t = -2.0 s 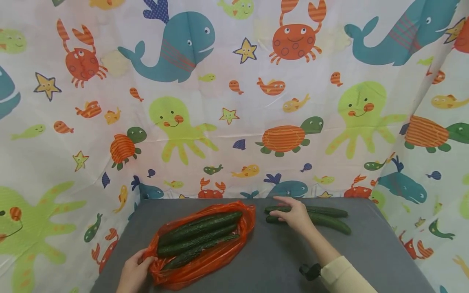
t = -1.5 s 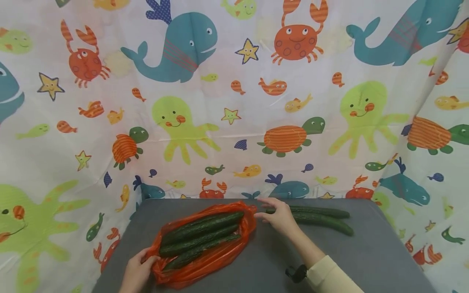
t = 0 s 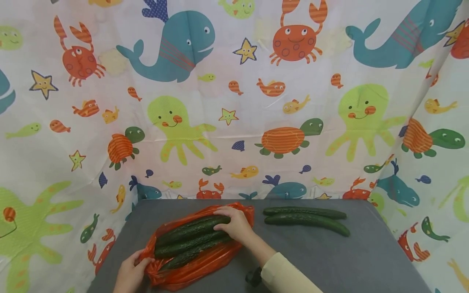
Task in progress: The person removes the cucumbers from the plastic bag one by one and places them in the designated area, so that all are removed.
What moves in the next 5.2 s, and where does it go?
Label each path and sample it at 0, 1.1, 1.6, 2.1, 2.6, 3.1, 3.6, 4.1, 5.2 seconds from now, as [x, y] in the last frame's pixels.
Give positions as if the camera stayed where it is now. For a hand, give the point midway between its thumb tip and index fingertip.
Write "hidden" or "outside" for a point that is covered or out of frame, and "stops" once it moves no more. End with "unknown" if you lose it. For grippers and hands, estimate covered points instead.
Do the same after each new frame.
dark green cucumber: [198, 228] [198, 228] [198, 227] [198, 226] [199, 223] [206, 218] [218, 213] [235, 212] [271, 213]
right hand: [215, 218] [212, 223] [211, 223] [211, 221] [211, 217] [220, 214] [233, 210] [251, 211] [285, 213]

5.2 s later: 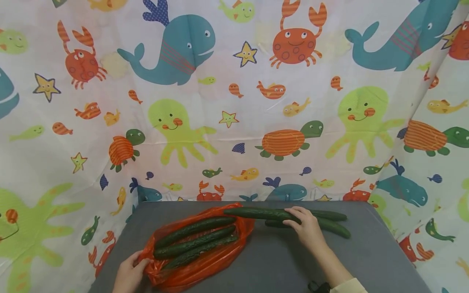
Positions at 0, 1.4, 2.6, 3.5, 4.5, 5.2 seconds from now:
dark green cucumber: [271, 214] [309, 231] [312, 236] stops
right hand: [285, 215] [320, 231] [321, 235] [306, 218] [276, 211] [257, 213]

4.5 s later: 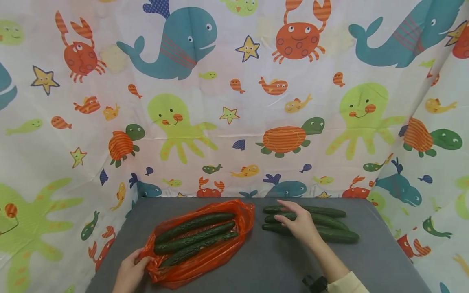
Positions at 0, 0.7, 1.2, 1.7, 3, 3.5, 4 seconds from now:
right hand: [276, 208] [257, 210] [241, 212] [226, 217] [204, 224] [204, 234] [207, 240]

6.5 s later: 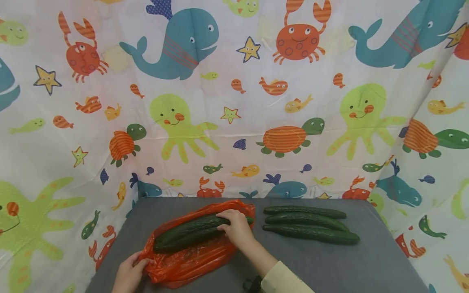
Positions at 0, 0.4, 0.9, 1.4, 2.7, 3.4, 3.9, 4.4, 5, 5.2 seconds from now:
bumpy dark green cucumber: [203, 224] [208, 222] [217, 219] [228, 221] [261, 224] [285, 229] [300, 236] [310, 243] stops
right hand: [219, 219] [225, 218] [235, 216] [247, 218] [274, 222] [295, 229] [309, 234] [318, 243] stops

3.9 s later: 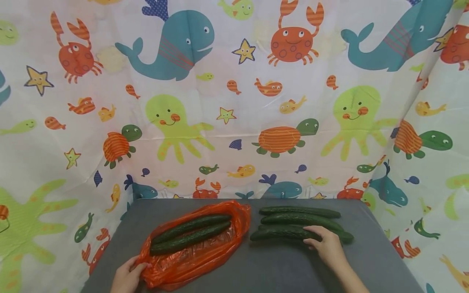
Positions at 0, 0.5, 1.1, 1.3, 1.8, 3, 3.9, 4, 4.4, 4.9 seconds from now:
bumpy dark green cucumber: [295, 234] [306, 241] [308, 243] stops
right hand: [304, 233] [314, 241] [316, 244] [315, 242] [306, 233] [262, 219] [229, 220] [223, 223] [210, 228] [211, 233]

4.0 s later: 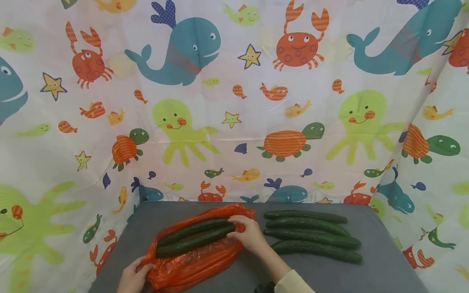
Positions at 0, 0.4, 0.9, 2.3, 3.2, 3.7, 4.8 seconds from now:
long green cucumber: [196, 242] [196, 242] [196, 247] [197, 239] [204, 234] [215, 231] [257, 232]
right hand: [228, 226] [215, 231] [216, 236] [218, 233] [228, 227] [240, 224] [277, 229]

